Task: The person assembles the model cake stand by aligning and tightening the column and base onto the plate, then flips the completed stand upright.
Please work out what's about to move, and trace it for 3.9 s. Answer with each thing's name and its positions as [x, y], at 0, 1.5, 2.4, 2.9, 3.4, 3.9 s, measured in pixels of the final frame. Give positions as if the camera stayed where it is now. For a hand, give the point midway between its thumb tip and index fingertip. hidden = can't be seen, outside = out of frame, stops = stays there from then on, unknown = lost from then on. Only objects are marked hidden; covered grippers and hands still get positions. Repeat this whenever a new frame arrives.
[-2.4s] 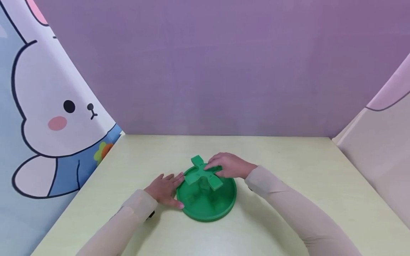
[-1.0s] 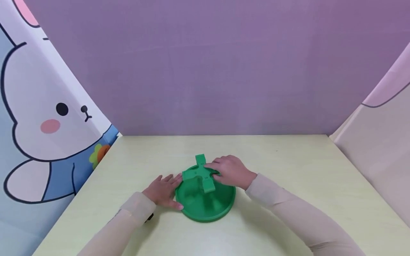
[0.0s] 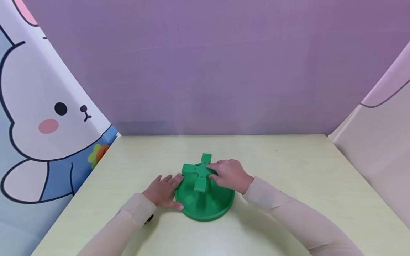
green cross-shaped base with column: [203, 171] [203, 170] [203, 170] [208, 166] [205, 155] [205, 144]
round green plate: [204, 194] [204, 194] [204, 193] [207, 190] [206, 181] [208, 171]
left hand: [180, 193] [173, 177] [179, 189] [180, 181] [179, 174] [180, 167]
right hand: [207, 173] [231, 173] [226, 186] [229, 181] [231, 171] [234, 160]

